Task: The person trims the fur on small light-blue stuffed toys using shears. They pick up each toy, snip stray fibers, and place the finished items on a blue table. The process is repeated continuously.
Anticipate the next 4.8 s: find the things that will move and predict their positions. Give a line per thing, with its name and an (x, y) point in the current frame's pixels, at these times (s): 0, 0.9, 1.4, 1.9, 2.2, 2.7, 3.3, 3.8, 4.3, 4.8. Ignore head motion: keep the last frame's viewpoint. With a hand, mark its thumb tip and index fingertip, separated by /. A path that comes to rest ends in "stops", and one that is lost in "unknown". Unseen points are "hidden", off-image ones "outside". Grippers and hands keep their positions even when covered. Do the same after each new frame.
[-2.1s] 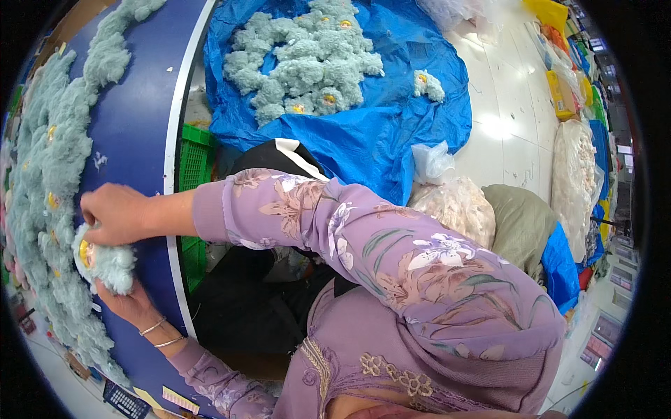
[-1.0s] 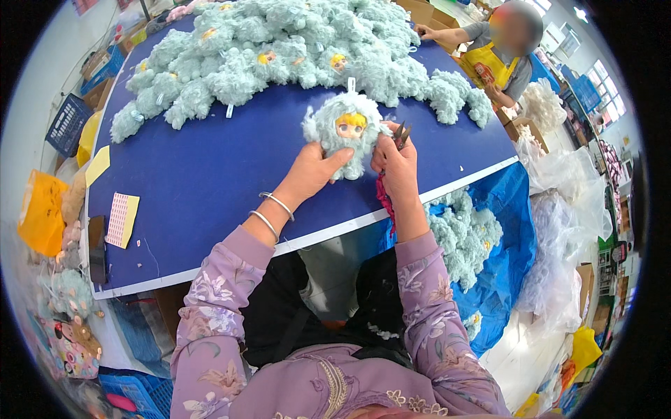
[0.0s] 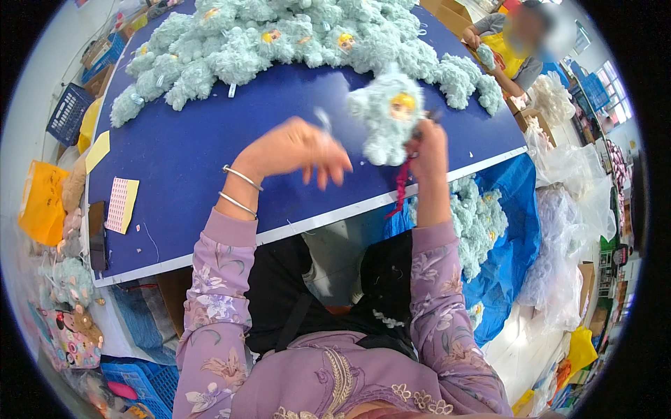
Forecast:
dark thread snips with pink cord: (430, 118) (403, 117) (388, 124) (384, 134) (362, 140) (375, 130) (494, 135) (381, 116) (412, 116) (433, 119)
light-blue plush doll: hidden (297, 109) (332, 131) (327, 128) (323, 148) (340, 117) (542, 101) hidden hidden hidden
light-blue plush doll: hidden (301, 63) (291, 76) (291, 76) (291, 76) (291, 76) (295, 74) (347, 113) (358, 113) (356, 111)
left hand: (340, 155)/(345, 165) (291, 113)/(298, 90) (320, 114)/(324, 111) (324, 123)/(320, 108) (312, 112)/(318, 115) (329, 125)/(334, 145) (291, 83)/(280, 75) (339, 135)/(329, 121) (332, 122)/(340, 114) (321, 115)/(333, 113)
right hand: (418, 119)/(415, 114) (384, 118)/(378, 116) (364, 127)/(363, 120) (358, 133)/(364, 122) (340, 144)/(345, 137) (361, 125)/(363, 126) (511, 127)/(491, 106) (361, 118)/(373, 108) (397, 110)/(385, 103) (414, 112)/(413, 104)

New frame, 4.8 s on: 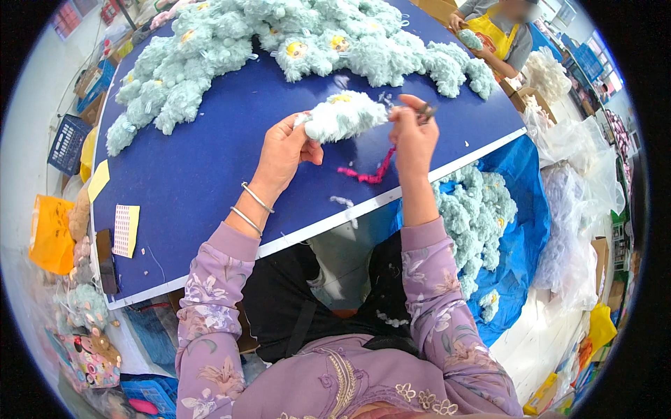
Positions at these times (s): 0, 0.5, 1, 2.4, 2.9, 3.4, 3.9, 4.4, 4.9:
dark thread snips with pink cord: (424, 113) (420, 115) (383, 115) (421, 129) hidden hidden hidden hidden hidden
light-blue plush doll: (342, 115) (531, 223) hidden hidden hidden hidden hidden hidden hidden
light-blue plush doll: hidden hidden (263, 120) (497, 65) hidden hidden hidden hidden hidden
heap of light-blue plush dolls: (283, 31) (283, 31) (283, 31) (283, 31) (230, 45) (284, 55) (326, 62) stops
light-blue plush doll: hidden hidden hidden hidden hidden (264, 132) (356, 170) (354, 162) (392, 142)
light-blue plush doll: hidden hidden hidden hidden hidden hidden (346, 126) (362, 121) hidden
light-blue plush doll: hidden hidden hidden hidden hidden (217, 135) (291, 189) (316, 162) (301, 150)
left hand: (307, 123)/(319, 119) (291, 69)/(287, 56) (268, 119)/(276, 110) (97, 109)/(98, 110) (123, 80)/(129, 80) (216, 59)/(217, 56) (253, 50)/(229, 49) (321, 171)/(317, 147) (377, 169)/(369, 116)
right hand: (402, 108)/(401, 100) (400, 110)/(395, 107) (365, 115)/(358, 119) (405, 125)/(400, 128) (388, 156)/(385, 158) (378, 151)/(379, 151) (386, 127)/(385, 128) (363, 184)/(369, 147) (425, 134)/(402, 139)

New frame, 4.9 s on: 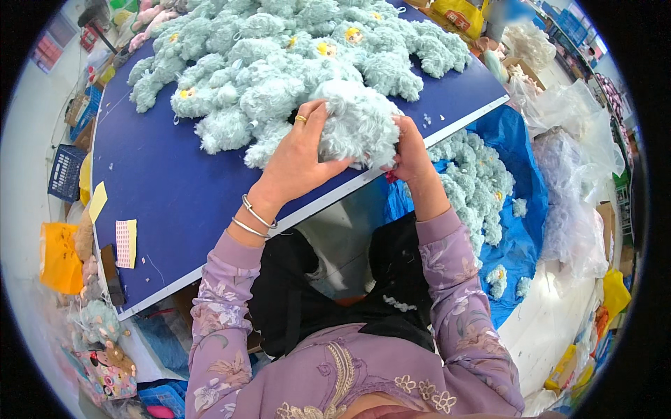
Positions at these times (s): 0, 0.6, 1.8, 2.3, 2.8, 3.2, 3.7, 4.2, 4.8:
dark thread snips with pink cord: hidden hidden (368, 137) (365, 132) (349, 145) (336, 155) (354, 141) (374, 127) (358, 130)
light-blue plush doll: hidden hidden (334, 132) (331, 129) (597, 140) hidden hidden hidden hidden
light-blue plush doll: (267, 147) (267, 147) (267, 147) (267, 147) (267, 147) (296, 193) (344, 147) (544, 239) hidden
light-blue plush doll: (223, 130) (223, 130) (223, 130) (223, 130) (223, 130) (223, 130) (223, 130) (233, 118) (213, 123)
left hand: (344, 154)/(328, 104) (335, 147)/(337, 130) (329, 155)/(315, 110) (305, 125)/(298, 120) (280, 135)/(283, 119) (292, 132)/(286, 126) (272, 113)/(273, 111) (244, 131)/(223, 107) (267, 108)/(295, 107)
right hand: (391, 113)/(369, 122) (373, 117)/(367, 108) (338, 143)/(338, 128) (343, 140)/(345, 138) (407, 106)/(388, 105) (313, 171)/(326, 146) (387, 121)/(376, 121) (357, 130)/(350, 138) (334, 134)/(333, 127)

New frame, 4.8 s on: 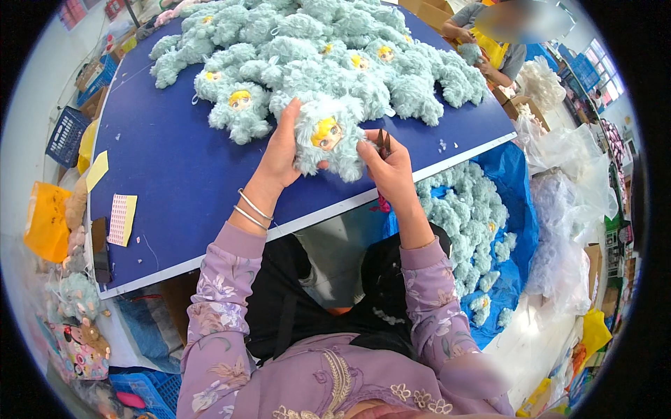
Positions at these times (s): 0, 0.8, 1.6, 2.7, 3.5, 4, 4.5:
dark thread snips with pink cord: (383, 145) hidden (406, 134) (439, 146) (408, 136) (408, 136) (425, 134)
light-blue plush doll: (329, 136) (574, 247) hidden hidden hidden hidden hidden
light-blue plush doll: (294, 92) (308, 97) (350, 153) (576, 211) hidden hidden hidden
light-blue plush doll: (240, 111) (240, 111) (240, 111) (252, 107) (368, 140) (371, 149) hidden
left hand: (301, 106)/(327, 111) (313, 105)/(292, 84) (332, 125)/(349, 132) (259, 118)/(228, 95) (340, 165)/(339, 159) (345, 172)/(341, 166) (281, 119)/(263, 100)
right hand: (360, 145)/(359, 138) (468, 117)/(451, 111) (388, 134)/(380, 130) (456, 124)/(422, 123) (388, 132)/(377, 126) (378, 145)/(376, 131) (411, 124)/(393, 124)

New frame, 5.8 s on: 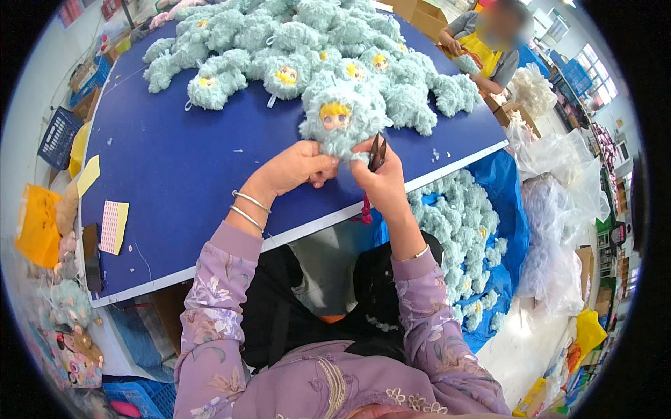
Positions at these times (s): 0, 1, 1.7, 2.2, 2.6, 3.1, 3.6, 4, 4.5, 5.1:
dark thread snips with pink cord: (376, 153) (390, 133) (396, 137) (405, 141) (403, 138) (399, 135) (458, 146) (500, 157) (428, 129) (397, 134)
light-blue plush doll: hidden (347, 106) (358, 137) (365, 155) (374, 155) (373, 165) (375, 170) (579, 148) hidden hidden
light-blue plush doll: hidden hidden (365, 105) (365, 105) (365, 105) (365, 105) (365, 105) (365, 105) (382, 112) (373, 162)
left hand: (337, 162)/(335, 170) (341, 115)/(317, 85) (345, 132)/(343, 132) (354, 158)/(353, 162) (361, 160)/(369, 162) (373, 190)/(374, 178) (374, 201)/(378, 177) (339, 103)/(331, 94) (379, 126)/(365, 103) (368, 178)/(373, 164)
right hand: (353, 162)/(355, 156) (375, 131)/(370, 136) (363, 147)/(369, 133) (389, 136)/(386, 140) (396, 128)/(370, 128) (390, 135)/(366, 138) (386, 137)/(363, 148) (521, 152)/(493, 122) (420, 120)/(412, 119) (384, 130)/(369, 140)

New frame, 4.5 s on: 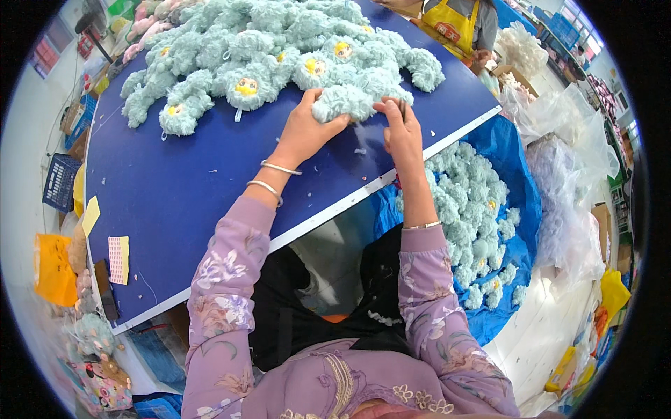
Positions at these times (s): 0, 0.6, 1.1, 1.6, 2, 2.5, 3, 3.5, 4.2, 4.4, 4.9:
dark thread snips with pink cord: (402, 110) (367, 122) (378, 121) (382, 116) (366, 122) (371, 127) (370, 130) (393, 124) (347, 130) (348, 134) (351, 144)
light-blue plush doll: (344, 103) (342, 159) (347, 153) (571, 211) hidden hidden hidden hidden hidden hidden hidden
light-blue plush doll: (251, 84) (251, 84) (251, 84) (248, 79) (324, 152) (316, 145) (314, 145) (595, 166) hidden hidden hidden
light-blue plush doll: (186, 104) (186, 104) (186, 104) (186, 104) (186, 104) (186, 104) (186, 104) (183, 105) (288, 142) (320, 157) (298, 152)
left hand: (346, 118)/(329, 96) (340, 176)/(347, 159) (326, 160)/(344, 151) (266, 95)/(246, 67) (314, 176)/(324, 139) (297, 129)/(311, 130) (282, 123)/(301, 123) (206, 111)/(185, 96) (273, 164)/(277, 136) (304, 169)/(313, 139) (285, 138)/(291, 132)
right hand: (389, 103)/(383, 102) (350, 121)/(340, 134) (358, 126)/(351, 127) (366, 110)/(355, 117) (348, 119)/(346, 127) (349, 123)/(336, 128) (348, 130)/(341, 133) (373, 122)/(365, 123) (338, 129)/(326, 142) (354, 118)/(337, 144) (323, 152)/(328, 145)

